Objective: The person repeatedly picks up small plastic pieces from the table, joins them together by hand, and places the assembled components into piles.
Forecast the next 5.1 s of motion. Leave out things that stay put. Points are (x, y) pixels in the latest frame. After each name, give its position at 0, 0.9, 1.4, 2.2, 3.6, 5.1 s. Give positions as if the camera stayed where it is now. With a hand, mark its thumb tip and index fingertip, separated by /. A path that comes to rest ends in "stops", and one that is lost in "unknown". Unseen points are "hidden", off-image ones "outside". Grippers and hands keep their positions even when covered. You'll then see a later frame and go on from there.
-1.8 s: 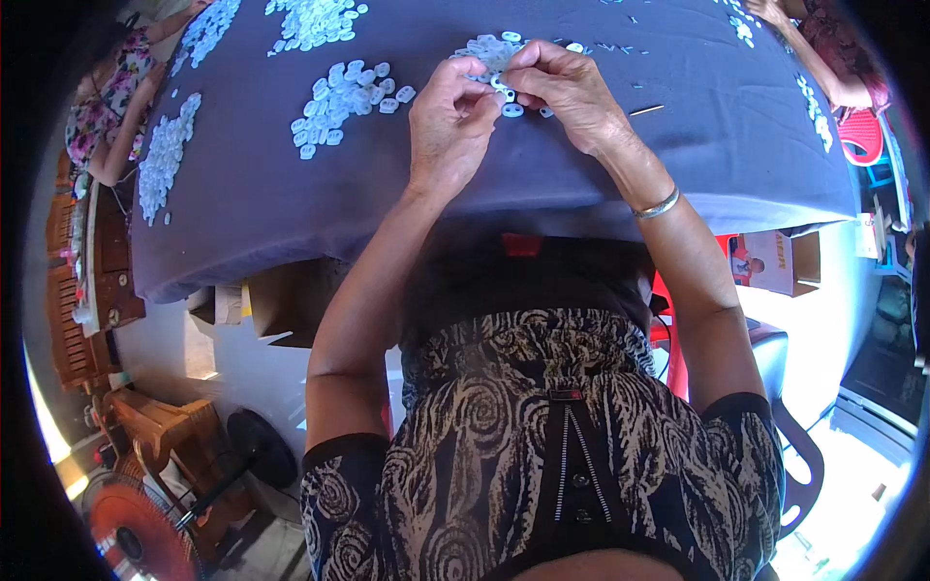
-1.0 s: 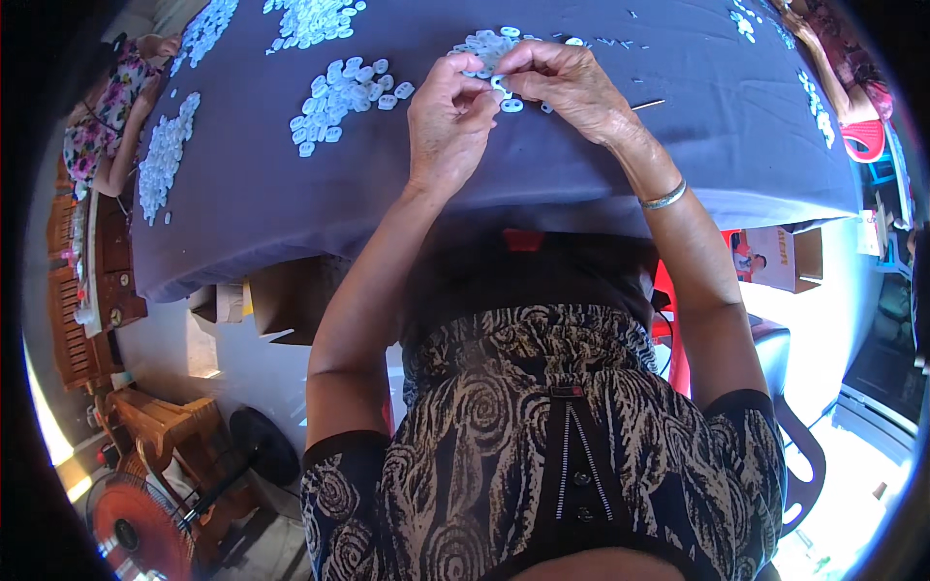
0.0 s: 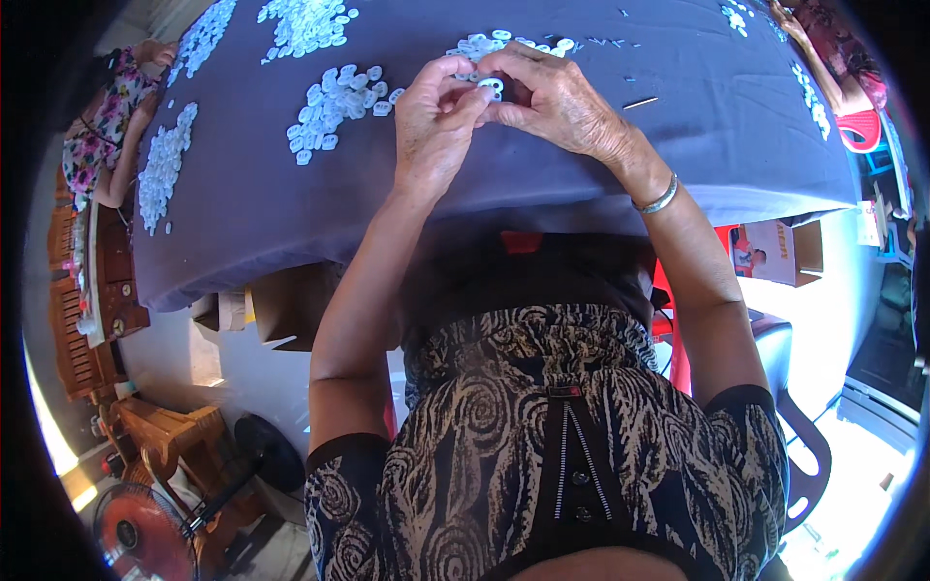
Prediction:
white plastic buckle base: (490, 90) (458, 128) (452, 126) (461, 106) hidden hidden
white two-hole plastic cap: (491, 86) (457, 125) (452, 123) (461, 105) hidden hidden
left hand: (490, 91)/(476, 69) (393, 93)/(474, 68) (390, 83)/(455, 79) (399, 75)/(456, 56) (460, 80)/(457, 72) (479, 81)/(465, 56)
right hand: (492, 105)/(481, 68) (447, 159)/(459, 123) (452, 149)/(450, 120) (451, 131)/(469, 100) (482, 101)/(484, 86) (491, 80)/(483, 80)

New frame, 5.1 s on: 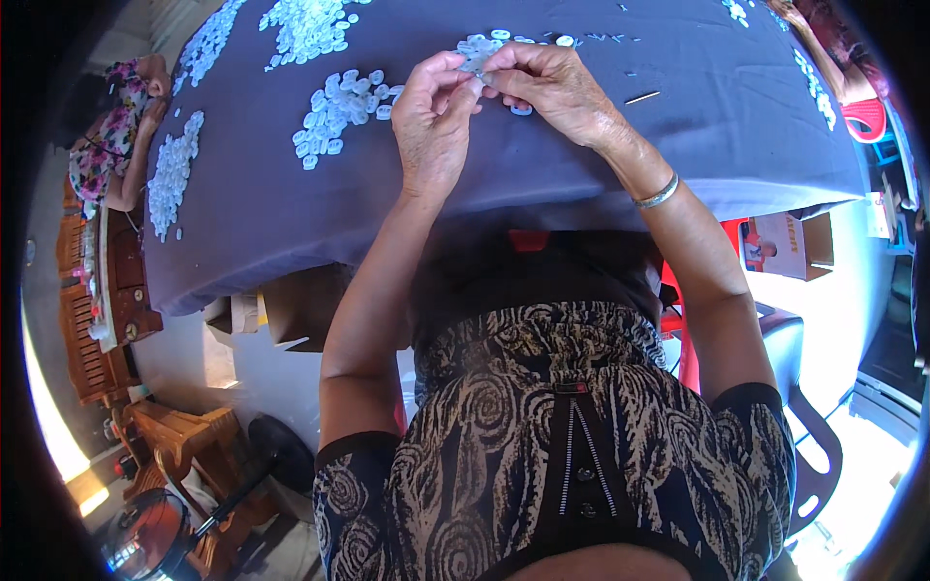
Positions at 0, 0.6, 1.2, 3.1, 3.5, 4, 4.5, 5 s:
white plastic buckle base: (482, 77) (489, 70) (480, 83) (476, 87) (474, 86) (486, 88) (503, 91) (503, 90)
left hand: (479, 82)/(464, 57) (471, 81)/(460, 62) (476, 82)/(468, 61) (481, 87)/(463, 63) (478, 87)/(464, 65) (485, 90)/(474, 70) (500, 95)/(485, 77) (499, 94)/(485, 74)
right hand: (491, 80)/(483, 81) (501, 72)/(502, 69) (495, 81)/(493, 69) (549, 82)/(545, 78) (549, 75)/(547, 66) (541, 81)/(540, 74) (509, 61)/(501, 65) (501, 71)/(496, 74)

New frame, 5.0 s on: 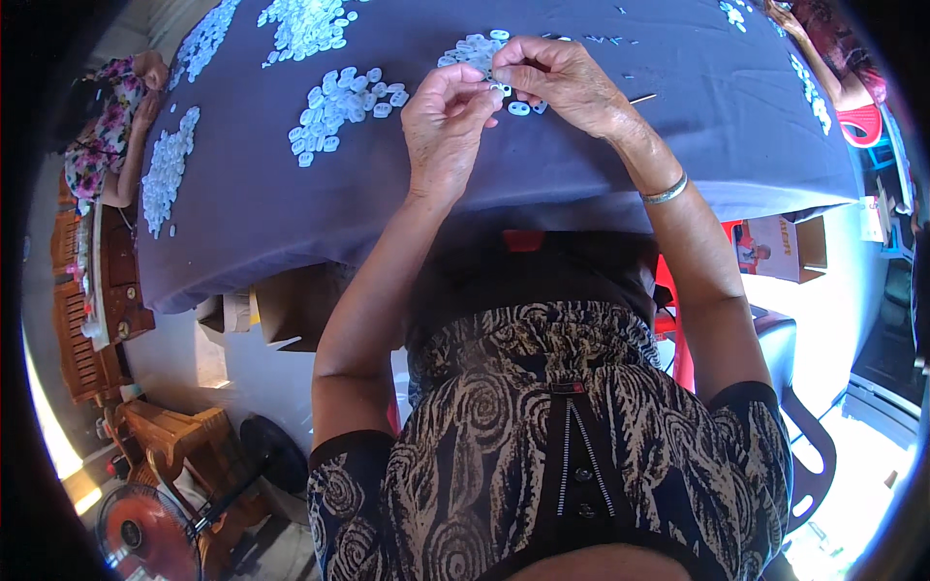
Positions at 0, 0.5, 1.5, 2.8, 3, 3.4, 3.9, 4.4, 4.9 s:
white plastic buckle base: (501, 90) (500, 89) (497, 88) (481, 82) (482, 81) (481, 81) (473, 79) (473, 78) (488, 86)
white two-hole plastic cap: (519, 107) (519, 107) (519, 107) (519, 107) (519, 107) hidden hidden hidden (507, 72)
right hand: (500, 71)/(495, 74) (501, 72)/(496, 75) (500, 67)/(501, 75) (525, 93)/(522, 81) (522, 103)/(514, 90) (522, 95)/(516, 84) (507, 99)/(497, 81) (509, 99)/(500, 83) (519, 77)/(514, 69)

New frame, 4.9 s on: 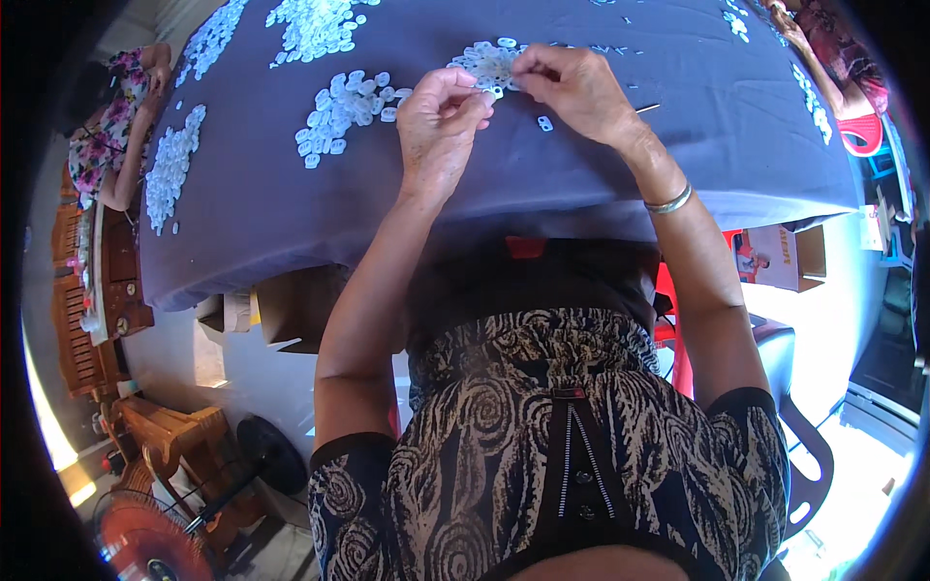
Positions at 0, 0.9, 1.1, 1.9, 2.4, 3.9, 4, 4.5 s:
white plastic buckle base: (494, 93) (508, 104) (508, 104) (499, 91) (503, 88) (464, 133) stops
white two-hole plastic cap: (513, 80) (504, 84) (502, 86) (499, 88) (503, 85) (463, 129) stops
left hand: (490, 96)/(475, 80) (505, 107)/(491, 88) (504, 107)/(491, 88) (497, 101)/(487, 80) (501, 93)/(490, 73) (387, 99)/(481, 92) (389, 98)/(481, 94) (397, 90)/(460, 86)
right hand: (524, 86)/(519, 77) (514, 77)/(507, 70) (514, 80)/(506, 73) (510, 109)/(497, 85) (510, 104)/(492, 77) (455, 158)/(465, 131) (454, 159)/(464, 131) (454, 156)/(456, 125)

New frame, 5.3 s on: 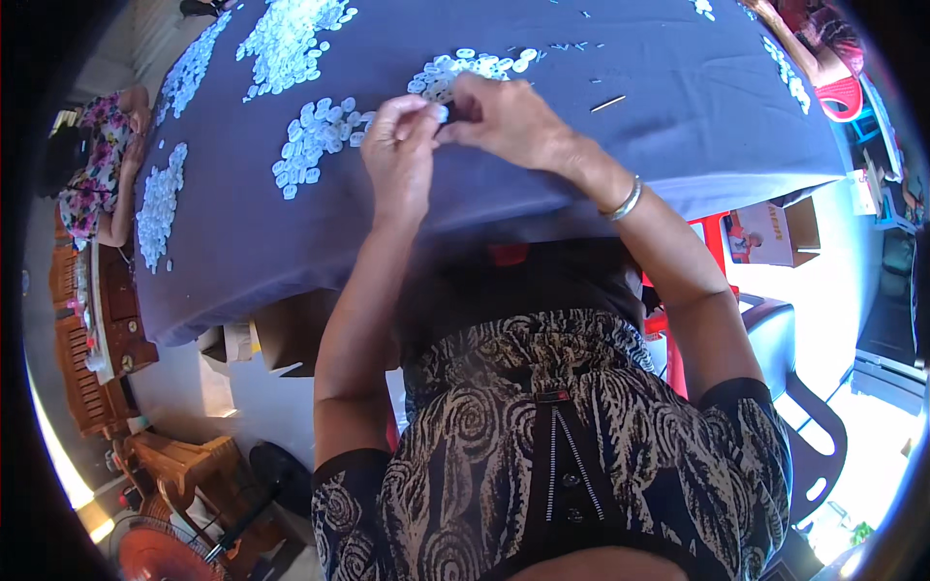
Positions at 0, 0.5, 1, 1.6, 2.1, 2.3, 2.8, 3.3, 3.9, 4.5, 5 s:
white plastic buckle base: hidden hidden hidden hidden (457, 92) (459, 99) (456, 101) (447, 102) (463, 114) (481, 111) (484, 117)
left hand: (430, 107)/(424, 106) (365, 96)/(348, 87) (427, 101)/(422, 96) (411, 88)/(434, 128) (431, 98)/(441, 117) (463, 111)/(445, 86) (457, 109)/(441, 83) (446, 110)/(434, 91) (468, 122)/(451, 99) (485, 124)/(463, 100) (488, 123)/(464, 99)
right hand: (455, 113)/(468, 96) (518, 57)/(515, 45) (488, 88)/(478, 74) (500, 108)/(499, 97) (474, 102)/(465, 96) (477, 94)/(462, 84) (473, 94)/(458, 76) (470, 96)/(463, 81) (596, 82)/(599, 74) (483, 92)/(474, 89) (481, 103)/(474, 99)

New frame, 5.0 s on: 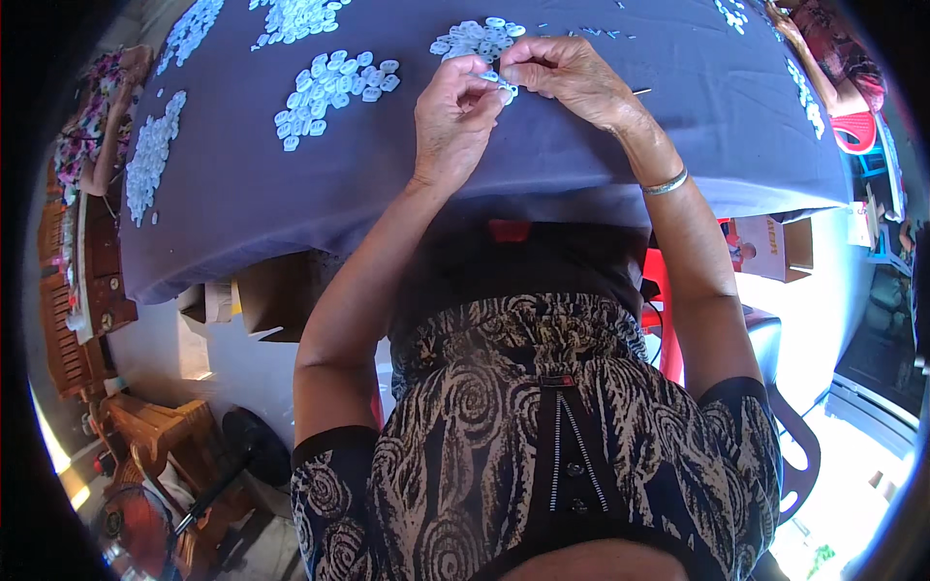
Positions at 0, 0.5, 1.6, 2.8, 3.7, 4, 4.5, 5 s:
white plastic buckle base: (507, 89) (506, 89) (466, 69) (470, 69) (510, 94) (511, 96) (510, 92) (499, 81)
left hand: (510, 95)/(489, 68) (509, 95)/(487, 67) (468, 72)/(443, 52) (469, 73)/(452, 56) (508, 97)/(493, 72) (511, 99)/(492, 71) (509, 98)/(490, 69) (500, 92)/(485, 65)
right hand: (507, 74)/(499, 69) (504, 79)/(506, 76) (507, 89)/(509, 75) (503, 105)/(493, 91) (514, 65)/(503, 63) (511, 69)/(500, 67) (508, 75)/(496, 72) (505, 95)/(491, 79)

